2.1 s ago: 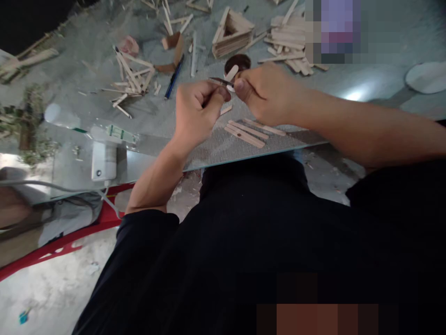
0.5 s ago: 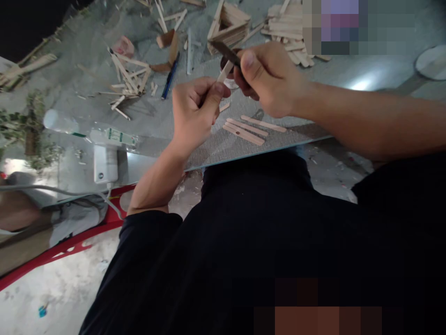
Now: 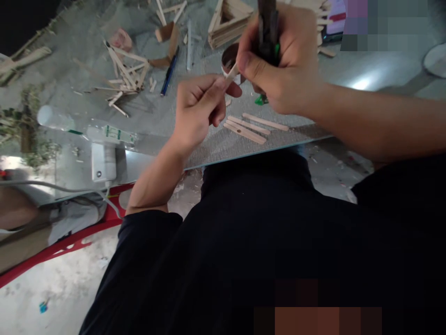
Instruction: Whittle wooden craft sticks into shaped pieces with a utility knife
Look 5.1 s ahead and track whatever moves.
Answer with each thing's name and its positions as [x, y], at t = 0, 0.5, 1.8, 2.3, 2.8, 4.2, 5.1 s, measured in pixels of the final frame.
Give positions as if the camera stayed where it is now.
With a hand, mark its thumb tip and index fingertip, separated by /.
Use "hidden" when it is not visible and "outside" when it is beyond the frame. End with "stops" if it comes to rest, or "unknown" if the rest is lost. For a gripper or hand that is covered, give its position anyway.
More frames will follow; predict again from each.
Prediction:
green and black utility knife: [268, 39] [245, 53] [237, 83] [235, 91] [236, 87] hidden [254, 61]
wooden craft stick: [229, 80] [222, 73] [223, 75] [222, 81] [225, 78] [232, 82] [227, 82]
left hand: [209, 52]/[238, 96] [198, 33]/[212, 106] [202, 61]/[218, 111] [212, 85]/[227, 117] [193, 60]/[217, 116] [207, 73]/[225, 116] [234, 63]/[225, 116]
right hand: [234, 61]/[242, 66] [249, 45]/[247, 88] [228, 90]/[232, 87] [229, 100]/[230, 99] [230, 97]/[229, 99] unknown

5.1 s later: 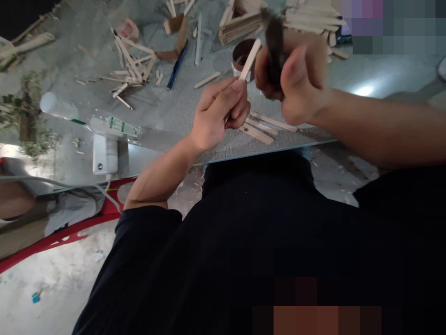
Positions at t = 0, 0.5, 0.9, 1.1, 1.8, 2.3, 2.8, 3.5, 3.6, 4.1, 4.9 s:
green and black utility knife: [275, 54] [255, 79] [253, 81] [252, 77] [255, 79] [255, 86] [293, 33] [253, 72] [248, 77] [244, 84] [245, 84]
wooden craft stick: [243, 75] [244, 74] [243, 74] [240, 72] [237, 73] [242, 81] [244, 80] [227, 79] [227, 79] [230, 81] [231, 80]
left hand: [255, 54]/[236, 112] [222, 53]/[233, 112] [221, 48]/[230, 111] [213, 44]/[228, 109] [214, 46]/[225, 108] [230, 60]/[229, 116] [260, 84]/[225, 115] [201, 72]/[233, 116] [204, 69]/[233, 116] [229, 64]/[241, 121] [227, 68]/[243, 119]
right hand: [288, 54]/[260, 90] [266, 72]/[264, 103] [261, 84]/[264, 102] [258, 78]/[264, 99] [254, 75]/[265, 96] [256, 87]/[269, 97] [262, 48]/[251, 59] [277, 72]/[262, 99] [257, 81]/[265, 102] [247, 90]/[250, 119] [249, 84]/[246, 119]

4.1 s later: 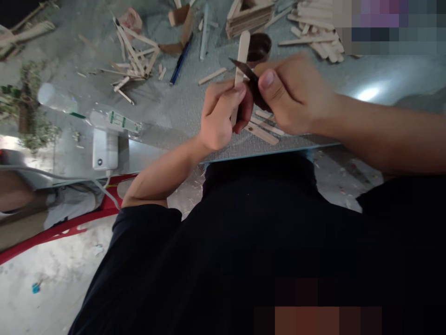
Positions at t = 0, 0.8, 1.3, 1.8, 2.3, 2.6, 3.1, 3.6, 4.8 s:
green and black utility knife: [254, 80] [255, 81] [253, 81] [253, 80] [253, 82] [253, 83] [257, 76] [257, 67] [253, 78]
wooden craft stick: [239, 76] [240, 75] [241, 77] [239, 72] [239, 74] [241, 76] [248, 72] [249, 64] [243, 71]
left hand: [240, 58]/[247, 120] [238, 63]/[250, 119] [226, 78]/[240, 123] [253, 73]/[241, 107] [258, 76]/[243, 117] [246, 79]/[230, 118] [252, 67]/[244, 115] [253, 66]/[247, 95] [252, 103]/[243, 94]
right hand: [258, 87]/[257, 118] [261, 80]/[253, 118] [250, 84]/[260, 111] [255, 78]/[267, 105] [255, 78]/[269, 104] [253, 83]/[271, 104] [252, 79]/[267, 103] [259, 65]/[269, 95] [245, 83]/[266, 102]

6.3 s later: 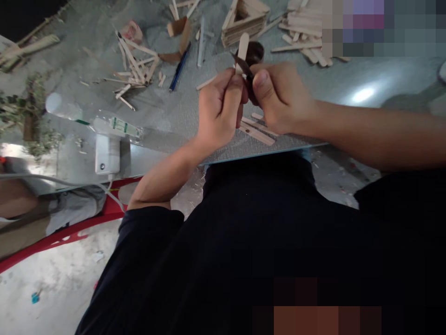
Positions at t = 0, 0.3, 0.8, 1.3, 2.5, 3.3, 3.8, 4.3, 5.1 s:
green and black utility knife: [249, 76] [249, 77] [251, 77] [249, 77] [250, 58] [317, 5] [290, 42] outside [257, 37]
wooden craft stick: [239, 69] [239, 68] [241, 68] [242, 70] [232, 63] [230, 54] [221, 54] [213, 53] [217, 54]
left hand: [229, 61]/[240, 105] [233, 56]/[241, 104] [232, 47]/[242, 102] [228, 61]/[242, 103] [233, 54]/[237, 91] [273, 70]/[239, 83] [270, 75]/[245, 77] [237, 61]/[222, 78] [213, 47]/[224, 83]
right hand: [248, 78]/[252, 104] [249, 79]/[252, 103] [250, 81]/[248, 106] [247, 79]/[252, 104] [249, 60]/[250, 81] outside/[312, 8] outside/[293, 30] outside/[317, 11] [259, 41]/[243, 65]

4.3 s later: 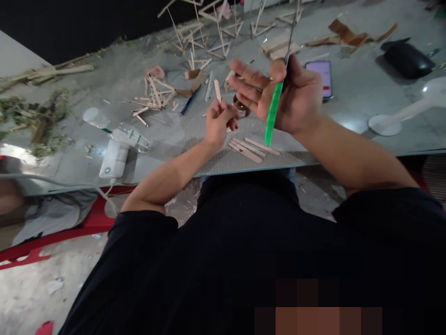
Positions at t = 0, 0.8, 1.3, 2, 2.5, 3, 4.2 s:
green and black utility knife: [282, 80] [249, 92] [247, 105] [243, 111] [243, 110] [244, 112] [242, 104]
wooden craft stick: [219, 96] [222, 97] [234, 105] [232, 104] [231, 103] hidden [231, 100]
left hand: [235, 102]/[224, 112] [219, 92]/[225, 115] [237, 102]/[236, 123] [233, 101]/[237, 121] [229, 100]/[238, 120] unknown
right hand: [289, 57]/[281, 86] [249, 95]/[239, 106] [253, 101]/[248, 120] [248, 107]/[249, 126] [248, 108]/[250, 126] [246, 111]/[253, 130] [247, 103]/[254, 126]

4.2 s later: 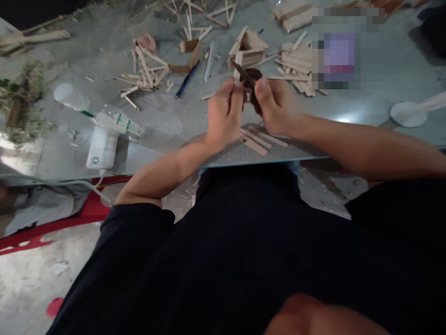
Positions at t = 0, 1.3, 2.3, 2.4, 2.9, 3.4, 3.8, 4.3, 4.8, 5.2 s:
green and black utility knife: [252, 83] [254, 94] [252, 96] [250, 94] [249, 96] [256, 88] [287, 71] [287, 77] [311, 63] [295, 64]
wooden craft stick: [236, 78] [240, 84] [240, 86] [240, 85] [241, 89] [245, 84] [261, 108] [261, 112] [258, 110] [257, 110]
left hand: [232, 85]/[237, 102] [236, 82]/[248, 110] [240, 93]/[244, 110] [241, 95]/[243, 107] [245, 103]/[244, 105] [242, 92]/[246, 112] [258, 112]/[254, 130] [262, 118]/[253, 137] [255, 116]/[254, 135] [250, 116]/[253, 125]
right hand: [260, 79]/[263, 111] [262, 87]/[261, 121] [256, 91]/[263, 119] [254, 91]/[261, 119] [251, 96]/[262, 121] [265, 84]/[260, 113] [260, 92]/[267, 108] [261, 102]/[270, 109] [287, 63]/[290, 82] [269, 100]/[279, 91]

